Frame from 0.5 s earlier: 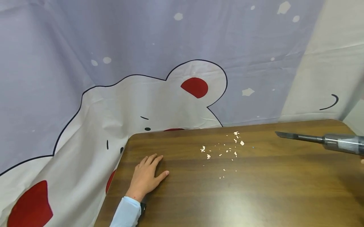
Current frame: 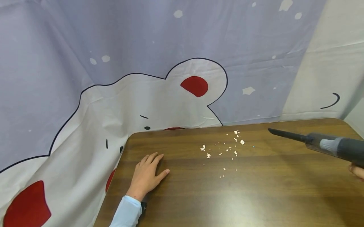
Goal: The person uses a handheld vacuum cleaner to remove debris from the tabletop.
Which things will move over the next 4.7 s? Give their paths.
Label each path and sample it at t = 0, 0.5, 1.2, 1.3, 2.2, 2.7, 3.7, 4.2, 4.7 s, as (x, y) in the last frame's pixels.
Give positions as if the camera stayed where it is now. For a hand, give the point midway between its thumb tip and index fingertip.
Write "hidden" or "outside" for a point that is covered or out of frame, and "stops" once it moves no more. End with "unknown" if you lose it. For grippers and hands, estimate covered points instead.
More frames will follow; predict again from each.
black and silver handheld vacuum cleaner: hidden hidden (278, 184) (274, 188) (255, 217) (254, 217) (255, 214) (255, 207) (251, 203)

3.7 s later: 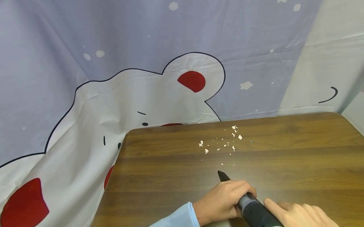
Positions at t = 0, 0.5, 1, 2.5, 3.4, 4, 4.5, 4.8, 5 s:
black and silver handheld vacuum cleaner: (252, 208) (251, 202) (248, 198) (235, 186) (231, 178) (226, 173) stops
left hand: (247, 203) (248, 196) (243, 193) (229, 180) (227, 172) (223, 167) stops
right hand: (262, 223) (263, 218) (260, 212) (248, 194) (244, 184) (237, 179) (235, 175) (236, 176) (237, 178)

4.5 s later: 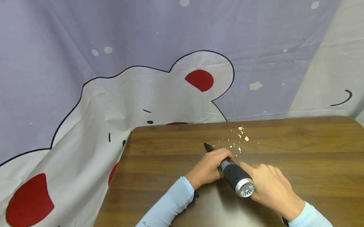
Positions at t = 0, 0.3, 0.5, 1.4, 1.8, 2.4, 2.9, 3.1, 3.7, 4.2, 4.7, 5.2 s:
black and silver handheld vacuum cleaner: (231, 171) (232, 171) (233, 173) (240, 172) (242, 170) (246, 167) (249, 164) (250, 161) (253, 163) (256, 166) (259, 162) (260, 158)
left hand: (227, 165) (228, 165) (230, 166) (235, 166) (239, 164) (244, 163) (248, 160) (249, 158) (251, 158) (255, 161) (258, 158) (259, 154)
right hand: (242, 178) (242, 179) (244, 180) (249, 181) (252, 179) (257, 177) (260, 173) (260, 171) (263, 172) (267, 176) (269, 173) (271, 168)

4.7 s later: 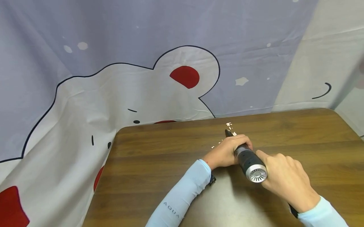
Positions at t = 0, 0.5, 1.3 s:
black and silver handheld vacuum cleaner: (246, 158) (248, 153) (249, 149)
left hand: (246, 154) (247, 150) (248, 146)
right hand: (256, 168) (258, 164) (260, 159)

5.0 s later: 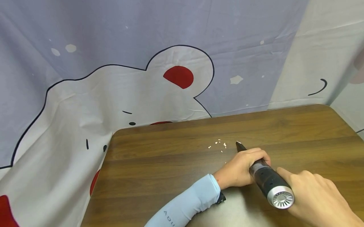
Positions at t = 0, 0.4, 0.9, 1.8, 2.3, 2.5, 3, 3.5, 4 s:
black and silver handheld vacuum cleaner: (264, 176) (261, 181) (256, 181) (249, 173) (248, 174) (247, 176) (245, 174) (246, 171) (252, 175)
left hand: (261, 169) (257, 174) (251, 173) (243, 167) (238, 169) (237, 171) (237, 167) (240, 164) (245, 168)
right hand: (278, 190) (276, 196) (271, 196) (261, 185) (259, 186) (257, 187) (256, 186) (258, 183) (265, 188)

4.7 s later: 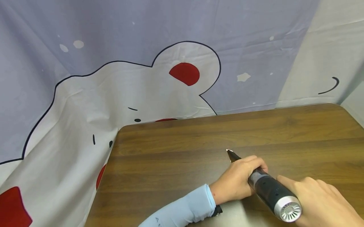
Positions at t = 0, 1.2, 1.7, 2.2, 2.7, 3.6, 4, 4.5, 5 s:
black and silver handheld vacuum cleaner: hidden (237, 173) (237, 174) (237, 175) (239, 178) (244, 186) (245, 191) (248, 195) (247, 194)

